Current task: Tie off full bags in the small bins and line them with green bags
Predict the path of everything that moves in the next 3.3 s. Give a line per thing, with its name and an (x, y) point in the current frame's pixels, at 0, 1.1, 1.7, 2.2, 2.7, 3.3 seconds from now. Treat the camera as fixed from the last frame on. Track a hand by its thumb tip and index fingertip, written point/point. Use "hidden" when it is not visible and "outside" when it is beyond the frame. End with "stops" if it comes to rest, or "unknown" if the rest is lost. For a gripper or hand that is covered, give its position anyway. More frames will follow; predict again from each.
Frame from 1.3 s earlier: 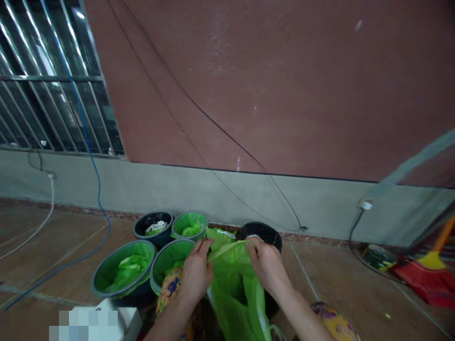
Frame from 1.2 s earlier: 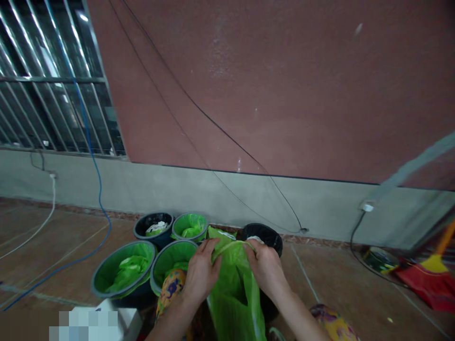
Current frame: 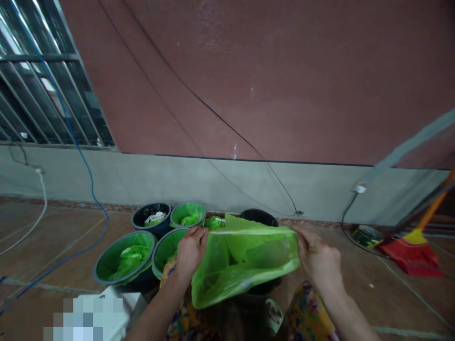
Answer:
green plastic bag: (243, 260) (285, 290) (286, 217) (260, 248) (245, 264) (247, 288)
left hand: (205, 233)/(210, 231) (246, 254)/(245, 244) (183, 197)/(186, 181) (193, 215)/(198, 207) (206, 257)/(214, 255) (252, 291)/(250, 286)

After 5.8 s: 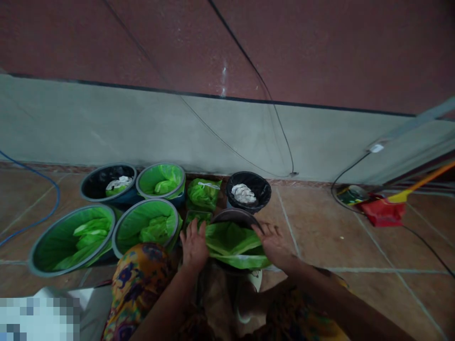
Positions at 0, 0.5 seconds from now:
left hand: (200, 241)/(204, 225) (216, 216)/(218, 218)
right hand: (266, 239)/(254, 229) (250, 221)/(250, 221)

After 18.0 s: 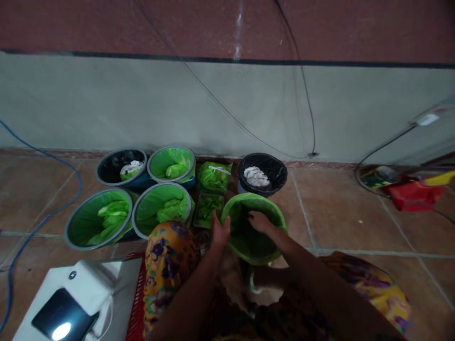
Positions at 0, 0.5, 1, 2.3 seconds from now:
left hand: (225, 218)/(216, 211) (227, 242)/(229, 241) (223, 231)/(221, 228) (232, 253)/(238, 254)
right hand: (249, 214)/(246, 213) (241, 259)/(238, 252) (242, 250)/(242, 257) (257, 261)/(253, 259)

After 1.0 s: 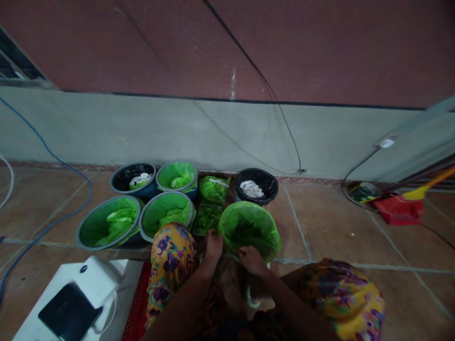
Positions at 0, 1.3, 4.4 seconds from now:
left hand: (221, 233)/(219, 231) (229, 254)/(234, 256) (256, 264)/(260, 254)
right hand: (239, 251)/(239, 259) (252, 262)/(248, 261) (271, 239)/(268, 241)

